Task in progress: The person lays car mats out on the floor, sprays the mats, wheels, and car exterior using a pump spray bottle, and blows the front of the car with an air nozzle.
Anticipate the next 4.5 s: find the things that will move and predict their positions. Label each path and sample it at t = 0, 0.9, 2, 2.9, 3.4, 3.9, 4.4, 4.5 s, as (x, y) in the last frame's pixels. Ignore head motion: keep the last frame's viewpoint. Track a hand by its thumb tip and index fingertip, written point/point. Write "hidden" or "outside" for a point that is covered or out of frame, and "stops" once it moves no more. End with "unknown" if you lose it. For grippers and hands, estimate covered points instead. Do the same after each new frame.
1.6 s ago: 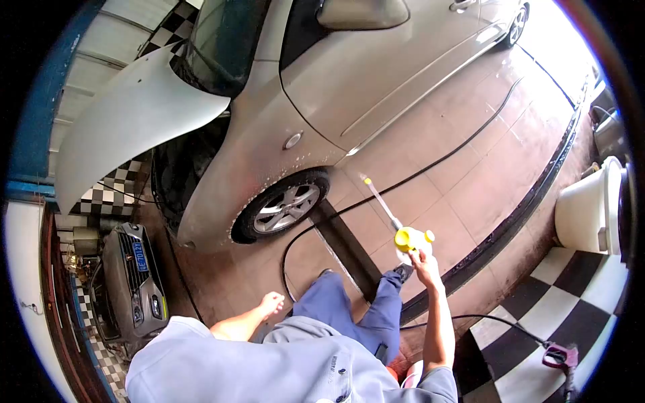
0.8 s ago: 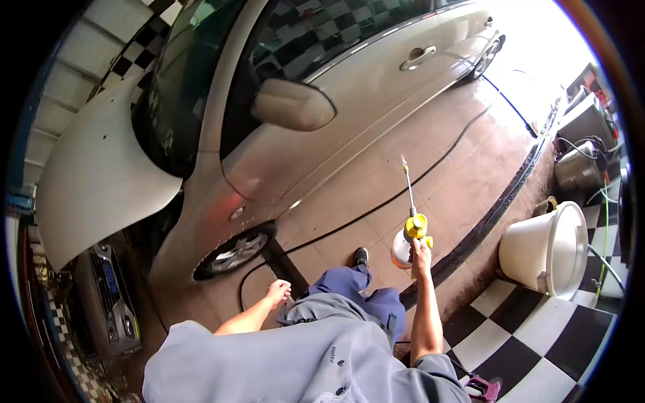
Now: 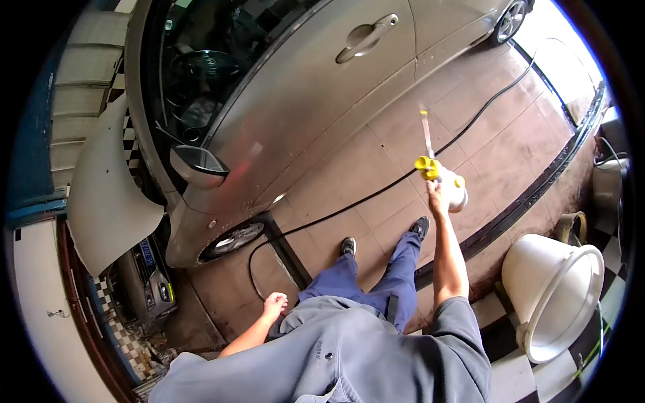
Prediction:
white pump spray bottle with yellow top: (443, 183) (439, 172) (394, 204) (518, 102) (560, 86) (546, 95) (563, 75) (568, 67)
left hand: (286, 298)/(286, 298) (274, 313)/(275, 313) (294, 286)/(296, 286) (400, 153)/(400, 157) (486, 146)/(483, 150) (512, 126)/(509, 130) (514, 109)/(513, 113) (517, 96)/(516, 100)
right hand: (427, 184)/(435, 185) (425, 172)/(432, 176) (383, 204)/(386, 207) (527, 107)/(526, 114) (554, 85)/(553, 85) (547, 92)/(546, 100) (563, 72)/(564, 78) (571, 66)/(571, 72)

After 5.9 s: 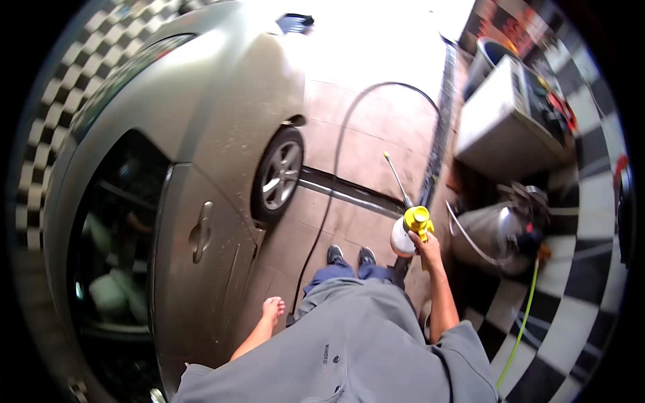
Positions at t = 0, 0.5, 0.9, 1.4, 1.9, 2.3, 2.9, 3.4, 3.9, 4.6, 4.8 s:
white pump spray bottle with yellow top: (410, 230) (432, 278) (423, 290) (451, 271) (450, 270) (450, 270) (450, 270) hidden hidden hidden hidden
left hand: (279, 298)/(281, 298) (293, 235)/(293, 236) (329, 222)/(327, 223) (334, 207)/(330, 209) (375, 176)/(372, 176) (406, 227)/(403, 225) (374, 395)/(373, 391) outside outside outside outside
right hand: (412, 233)/(415, 239) (428, 279)/(431, 282) (427, 291)/(428, 292) (450, 273)/(449, 275) (329, 300)/(328, 302) (278, 326)/(278, 321) (294, 390)/(293, 389) (266, 402)/(265, 400) outside stops

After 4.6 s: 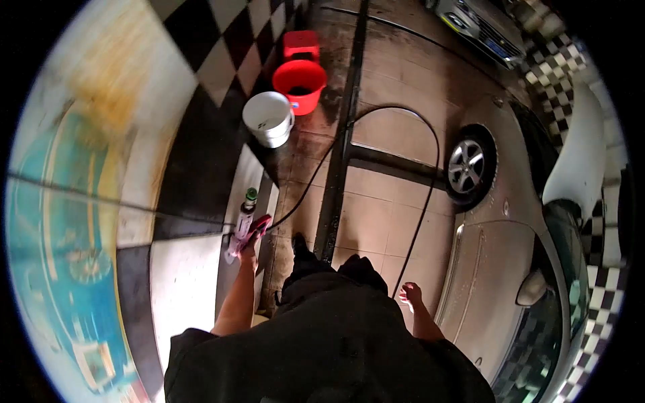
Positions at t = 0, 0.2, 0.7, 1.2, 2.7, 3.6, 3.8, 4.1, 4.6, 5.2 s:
purple pressure washer gun: (247, 228) (267, 220) (431, 146) (505, 83) (531, 44) (533, 59) (530, 63) (533, 63) (536, 72) (534, 80)
black pressure washer hose: (435, 141) (435, 141) (435, 141) (435, 141) (464, 12) (487, 25) (493, 27) (496, 29) (502, 37) (505, 38)
left hand: (257, 236)/(250, 229) (273, 234)/(265, 230) (397, 178)/(386, 168) (477, 107)/(473, 92) (470, 13)/(464, 8) (489, 25)/(486, 22) (495, 29)/(492, 26) (500, 32)/(497, 30) (504, 40)/(502, 38) (507, 41)/(504, 40)
right hand: (403, 285)/(404, 284) (404, 281)/(405, 279) (422, 208)/(423, 194) (469, 102)/(473, 97) (534, 48)/(534, 50) (535, 65)/(534, 66) (531, 68)/(531, 71) (531, 67)/(531, 70) (533, 77)/(533, 78) (532, 84)/(532, 85)

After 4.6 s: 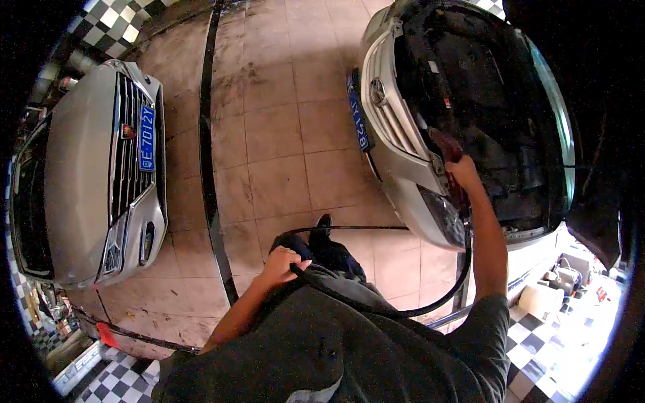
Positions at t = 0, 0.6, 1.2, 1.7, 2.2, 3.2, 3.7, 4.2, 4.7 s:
purple pressure washer gun: (453, 161) (435, 144) (404, 56) (408, 80) (355, 151) (290, 140) (324, 169) (290, 131) (320, 187)
black pressure washer hose: (322, 288) (294, 272) (283, 245) (283, 258) (232, 212) (211, 235) (209, 237) (213, 232) (201, 222)
left hand: (308, 265)/(292, 266) (266, 230)/(256, 232) (248, 220)/(249, 215) (252, 242)/(252, 234) (218, 239)/(218, 238) (212, 233)/(211, 233) (212, 236)/(210, 236) (216, 234)/(215, 234) (198, 245)/(204, 248)
right hand: (448, 164)/(453, 169) (430, 143)/(435, 146) (406, 66)/(412, 68) (412, 87)/(419, 91) (348, 165)/(358, 161) (287, 148)/(293, 144) (320, 167)/(327, 169) (286, 138)/(295, 136) (316, 189)/(323, 192)

